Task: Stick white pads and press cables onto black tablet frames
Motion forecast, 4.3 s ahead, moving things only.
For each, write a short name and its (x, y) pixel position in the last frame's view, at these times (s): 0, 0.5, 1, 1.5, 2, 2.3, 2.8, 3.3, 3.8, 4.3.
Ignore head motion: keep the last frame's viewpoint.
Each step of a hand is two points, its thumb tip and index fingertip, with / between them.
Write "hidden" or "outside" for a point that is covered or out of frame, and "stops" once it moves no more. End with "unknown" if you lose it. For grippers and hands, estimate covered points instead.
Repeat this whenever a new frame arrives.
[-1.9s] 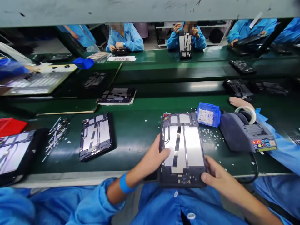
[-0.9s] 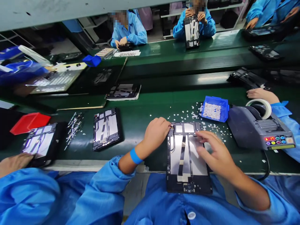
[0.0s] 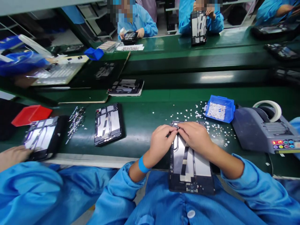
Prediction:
left hand: (176, 131)/(178, 132) (175, 130)/(177, 132) (173, 129)/(174, 131) (173, 131)/(172, 132) (173, 133)/(172, 133) (173, 132)/(171, 131) (166, 126)/(169, 127) (169, 128)/(176, 124) (168, 126)/(176, 124) (166, 127)/(176, 124)
right hand: (180, 130)/(176, 127) (181, 129)/(180, 131) (214, 116)/(214, 119) (178, 129)/(178, 131) (193, 123)/(191, 125) (209, 119)/(208, 122) (179, 122)/(181, 127) (181, 122)/(184, 128) (182, 123)/(183, 127) (183, 132)/(177, 128)

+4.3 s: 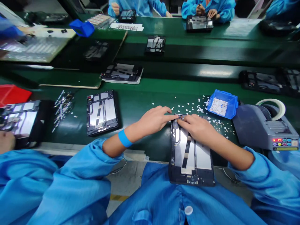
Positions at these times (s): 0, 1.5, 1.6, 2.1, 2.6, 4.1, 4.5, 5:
black tablet frame with silver panel: (191, 150) (191, 150) (191, 150) (191, 150) (191, 150) (191, 150) (192, 150) (172, 140)
small piece of tape: hidden (203, 129) (193, 128) hidden hidden hidden hidden hidden
left hand: (167, 119)/(177, 117) (202, 131)/(200, 129) (191, 124)/(187, 127) (172, 125)/(172, 127) (175, 120)/(175, 123) (178, 115)/(177, 111) (176, 122)/(175, 109) (154, 137)/(152, 122)
right hand: (185, 125)/(178, 121) (205, 134)/(200, 135) (198, 130)/(192, 131) (188, 118)/(181, 115) (188, 120)/(182, 116) (190, 119)/(184, 118) (201, 120)/(193, 118) (203, 158)/(196, 138)

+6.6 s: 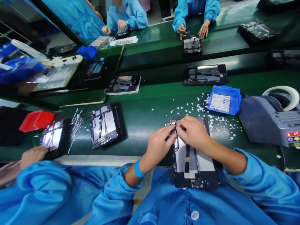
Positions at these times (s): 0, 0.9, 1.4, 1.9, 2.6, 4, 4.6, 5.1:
left hand: (173, 134)/(175, 126) (173, 131)/(176, 130) (170, 129)/(173, 129) (171, 130)/(173, 130) (172, 130)/(174, 131) (167, 129)/(171, 125) (166, 129)/(175, 125) (165, 127)/(174, 124)
right hand: (179, 126)/(179, 130) (182, 125)/(181, 129) (185, 124)/(183, 127) (178, 129)/(177, 131) (181, 129)/(179, 132) (180, 123)/(182, 129) (181, 123)/(180, 125) (183, 131)/(175, 126)

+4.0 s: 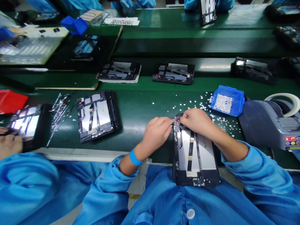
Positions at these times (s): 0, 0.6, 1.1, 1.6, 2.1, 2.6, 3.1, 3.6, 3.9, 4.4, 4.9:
small piece of tape: hidden hidden hidden hidden (280, 144) (219, 139) hidden hidden hidden hidden hidden
left hand: (171, 125)/(175, 121) (169, 125)/(177, 122) (168, 123)/(177, 121) (166, 124)/(176, 119) (172, 122)/(178, 114) (202, 138)/(203, 130) (172, 126)/(172, 130) (175, 124)/(176, 127) (178, 119)/(178, 121) stops
right hand: (184, 120)/(186, 126) (185, 120)/(183, 122) (187, 128)/(178, 123) unknown

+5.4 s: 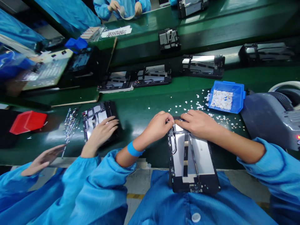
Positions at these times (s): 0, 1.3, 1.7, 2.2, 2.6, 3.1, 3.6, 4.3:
black tablet frame with silver panel: (192, 156) (192, 156) (191, 159) (185, 154) (107, 138) stops
left hand: (171, 121)/(172, 125) (172, 121)/(172, 117) (173, 123)/(172, 115) (165, 152)/(161, 134) (97, 129)/(98, 124) (174, 125)/(177, 119) (172, 121)/(173, 121) (171, 121)/(173, 122)
right hand: (184, 124)/(177, 122) (184, 125)/(177, 122) (186, 124)/(183, 123) (201, 163)/(197, 141) (199, 138)/(193, 129) (195, 131)/(190, 126) stops

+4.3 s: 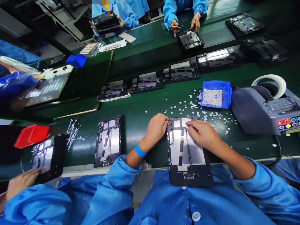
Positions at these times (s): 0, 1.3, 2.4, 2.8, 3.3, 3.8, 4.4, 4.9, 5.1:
left hand: (167, 122)/(169, 122) (168, 127)/(166, 122) (169, 128)/(164, 123) (164, 128)/(161, 121) (163, 126)/(168, 122) (165, 127)/(172, 123) (164, 126)/(171, 122) (164, 127)/(170, 125) (166, 125)/(171, 123)
right hand: (190, 127)/(185, 125) (174, 125)/(171, 125) (176, 126)/(174, 127) (201, 111)/(199, 112) (175, 121)/(177, 126) (175, 120)/(178, 125) (177, 127)/(170, 125) (271, 140)/(269, 143) (299, 132)/(292, 136)

